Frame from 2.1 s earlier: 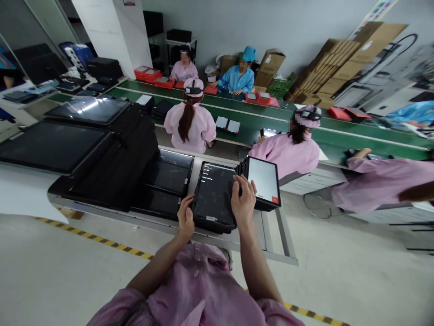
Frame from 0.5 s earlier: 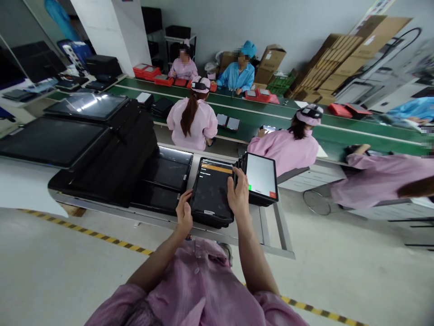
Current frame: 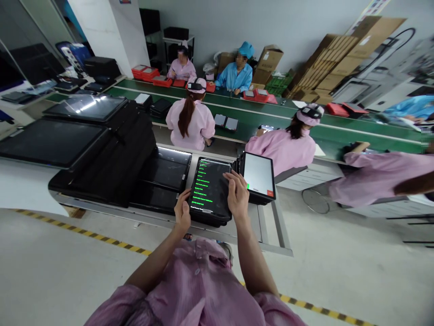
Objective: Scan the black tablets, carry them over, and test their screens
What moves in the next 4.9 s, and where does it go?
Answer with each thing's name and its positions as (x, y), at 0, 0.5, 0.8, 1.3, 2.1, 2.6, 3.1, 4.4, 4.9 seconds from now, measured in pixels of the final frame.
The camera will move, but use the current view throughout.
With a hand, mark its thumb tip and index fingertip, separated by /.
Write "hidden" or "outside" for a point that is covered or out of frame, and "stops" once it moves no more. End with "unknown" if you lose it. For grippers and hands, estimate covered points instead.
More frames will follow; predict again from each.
black tablet: (212, 187) (212, 188) (218, 190) (265, 169) (262, 171) stops
left hand: (184, 200)/(192, 194) (192, 190)/(193, 190) (199, 183)/(200, 188) (201, 177)/(197, 173) (199, 179)/(196, 175) (192, 194)/(191, 189) (189, 199)/(190, 196) (188, 199)/(193, 194) (191, 191)/(193, 195)
right hand: (231, 179)/(222, 175) (233, 186)/(231, 180) (239, 189)/(238, 181) (281, 171)/(281, 162) (223, 184)/(230, 174) (224, 183)/(231, 173) (225, 183)/(232, 173) (229, 192)/(239, 179) (218, 216)/(233, 193)

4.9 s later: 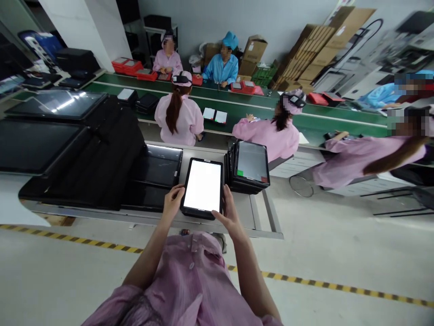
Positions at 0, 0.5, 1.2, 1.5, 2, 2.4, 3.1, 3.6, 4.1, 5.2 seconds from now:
left hand: (184, 188)/(186, 191) (184, 187)/(186, 192) (185, 188)/(186, 192) (186, 185)/(187, 185) (188, 184)/(188, 178) (188, 184)/(188, 177) (185, 187)/(186, 183) (179, 198)/(185, 191) (178, 201)/(185, 193) (189, 181)/(189, 176)
right hand: (213, 210)/(226, 185) (211, 204)/(225, 184) (212, 199)/(224, 184) (217, 197)/(225, 183) (212, 198)/(207, 193) (215, 198)/(212, 189) (219, 194)/(217, 184) (219, 190)/(222, 179) (221, 182)/(215, 176) (207, 192)/(199, 185)

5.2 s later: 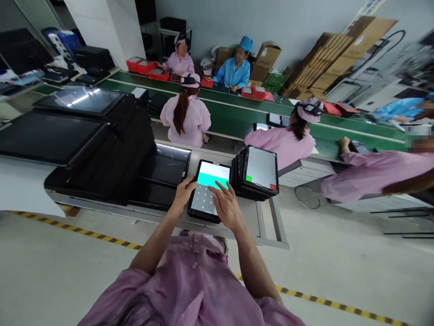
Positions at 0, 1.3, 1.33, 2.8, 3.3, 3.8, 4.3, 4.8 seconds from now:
left hand: (197, 182)/(196, 178) (187, 202)/(192, 195) stops
right hand: (215, 195)/(207, 187) (223, 185)/(218, 179) (222, 185)/(217, 179) (232, 186)/(233, 176) (225, 185)/(232, 174) (228, 182)/(230, 173) (224, 178)/(222, 171) (223, 182)/(217, 178)

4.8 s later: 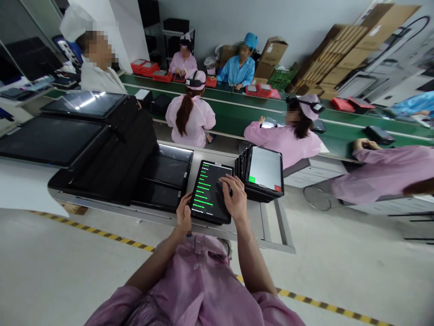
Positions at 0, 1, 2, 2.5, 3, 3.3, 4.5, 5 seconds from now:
black tablet: (212, 190) (215, 194) (278, 164) (268, 164) stops
left hand: (186, 205)/(193, 197) (194, 193)/(196, 192) (200, 185)/(196, 179) (198, 188)/(193, 188) (197, 189)/(193, 188) (196, 190)/(192, 187) (225, 177)/(225, 176) (194, 194)/(194, 193)
right hand: (224, 183)/(219, 180) (233, 192)/(232, 188) (290, 165)/(289, 159) (278, 163)/(279, 158) (301, 171)/(301, 168) (292, 182)/(285, 180) (185, 133)/(169, 113) (118, 140)/(99, 91)

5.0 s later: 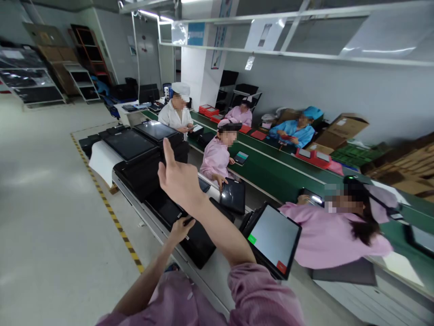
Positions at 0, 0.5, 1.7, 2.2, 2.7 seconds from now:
right hand: (155, 157)/(160, 132) (196, 202)/(197, 189) (129, 121)/(136, 112) (140, 126)/(142, 117) (143, 125)/(143, 116)

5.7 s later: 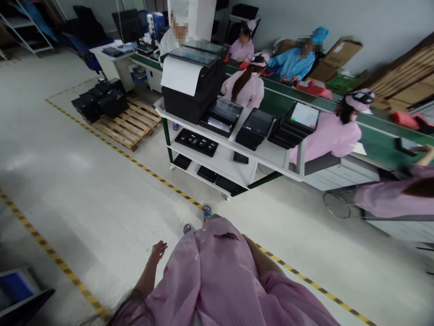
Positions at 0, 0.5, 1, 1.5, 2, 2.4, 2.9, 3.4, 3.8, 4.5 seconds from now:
black tablet: (258, 123) (258, 123) (258, 123) (256, 132) stops

